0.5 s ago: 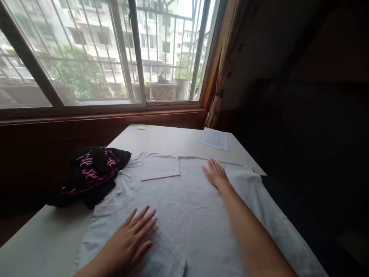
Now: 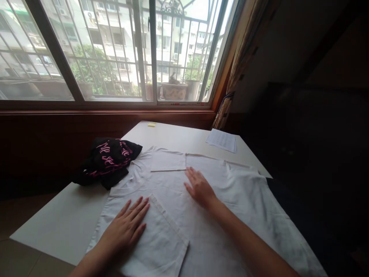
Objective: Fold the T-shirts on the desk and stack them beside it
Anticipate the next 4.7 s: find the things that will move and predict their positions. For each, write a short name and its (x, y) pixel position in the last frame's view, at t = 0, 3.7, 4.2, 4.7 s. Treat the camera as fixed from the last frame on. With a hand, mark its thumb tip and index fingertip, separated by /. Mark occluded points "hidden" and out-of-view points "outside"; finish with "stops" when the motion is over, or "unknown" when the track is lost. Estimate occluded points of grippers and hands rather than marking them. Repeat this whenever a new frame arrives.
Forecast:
white T-shirt: (187, 209) hidden (204, 200) (200, 188)

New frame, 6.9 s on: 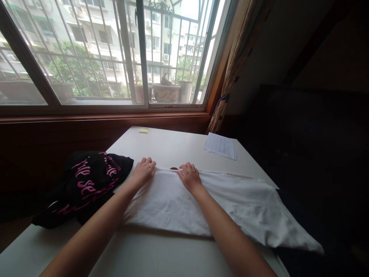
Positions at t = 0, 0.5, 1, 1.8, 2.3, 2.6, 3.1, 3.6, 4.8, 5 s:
white T-shirt: (195, 202) (197, 214) (189, 246) (190, 256) (190, 253) (189, 251) (184, 249) (182, 252) (167, 250) (166, 244)
left hand: (153, 168)/(154, 168) (151, 179)/(151, 177) (130, 206)/(132, 201) (167, 207)/(168, 205) (168, 203)/(167, 207) (166, 202)/(165, 205) (166, 200)/(165, 204) (171, 204)/(178, 198) outside outside
right hand: (178, 172)/(179, 171) (177, 180)/(179, 179) (172, 206)/(170, 199) (245, 189)/(243, 187) (248, 186)/(248, 186) (247, 182)/(248, 183) (242, 182)/(243, 179) (258, 195)/(260, 186) (306, 258)/(307, 263) (306, 258)/(307, 261)

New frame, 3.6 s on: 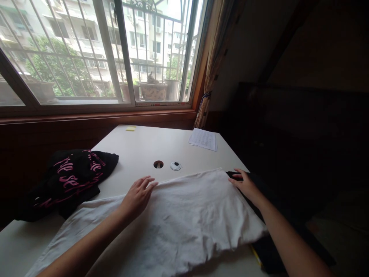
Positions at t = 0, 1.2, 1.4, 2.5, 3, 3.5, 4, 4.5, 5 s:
white T-shirt: (161, 229) (149, 230) (149, 226) (156, 231) (156, 230) (155, 231) (155, 231) (158, 224) (158, 224)
left hand: (152, 191)/(159, 185) (227, 276)/(233, 243) outside/(244, 245) (146, 210)/(154, 196) (147, 210)/(155, 196) unknown
right hand: (230, 178)/(234, 171) (262, 223)/(265, 227) (262, 223)/(265, 226) (230, 228)/(227, 207) (272, 229)/(273, 230) (269, 233)/(270, 235) (275, 230)/(275, 231) (267, 217)/(261, 213) (215, 210)/(213, 192)

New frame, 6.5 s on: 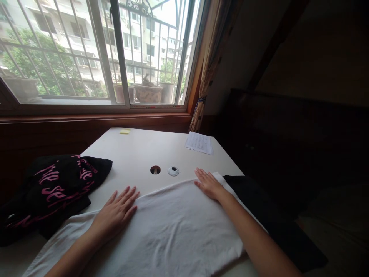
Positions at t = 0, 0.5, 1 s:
left hand: (136, 207)/(140, 193) (136, 208)/(140, 192) (125, 206)/(129, 191)
right hand: (195, 182)/(194, 171) (198, 174)/(198, 166) (199, 173)/(198, 165)

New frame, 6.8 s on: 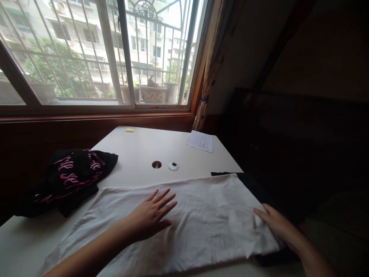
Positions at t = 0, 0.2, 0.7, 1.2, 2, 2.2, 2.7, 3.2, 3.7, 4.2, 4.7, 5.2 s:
white T-shirt: (170, 225) (170, 224) (170, 224) (159, 228) (132, 235) (132, 235) (162, 226) stops
left hand: (170, 223)/(178, 202) (176, 210)/(181, 193) (148, 194)/(153, 181) (114, 194)/(120, 184) (112, 194)/(118, 185) (112, 194)/(118, 185) (111, 194)/(118, 185) (112, 191)/(118, 185) (146, 187)/(146, 186) (148, 187)/(147, 186) (149, 187)/(147, 187) (146, 183)/(144, 184)
right hand: (253, 208)/(254, 207) (256, 209)/(255, 210) (257, 217)/(263, 224) unknown

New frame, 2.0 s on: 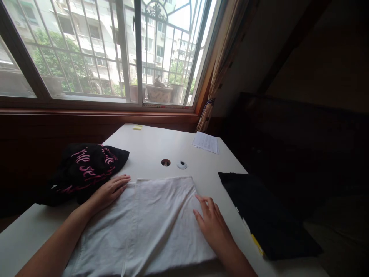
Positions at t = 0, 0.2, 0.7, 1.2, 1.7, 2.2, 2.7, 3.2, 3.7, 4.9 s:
white T-shirt: (149, 227) (148, 227) (175, 220) (176, 220) (176, 220) stops
left hand: (126, 188)/(131, 180) (126, 188)/(131, 180) (126, 188)/(131, 180) (127, 185)/(131, 180) (159, 183)/(159, 182) (161, 183)/(159, 182) (161, 183)/(159, 183) (158, 179)/(156, 180) (165, 179)/(167, 175) (159, 180)/(155, 182)
right hand: (195, 211)/(193, 197) (201, 216)/(197, 199) (214, 196)/(212, 187) (185, 222)/(185, 202) (186, 233)/(182, 213) (186, 233)/(182, 213) (186, 233)/(182, 214) (180, 257)/(179, 222) (178, 276)/(179, 231) (191, 259)/(187, 254)

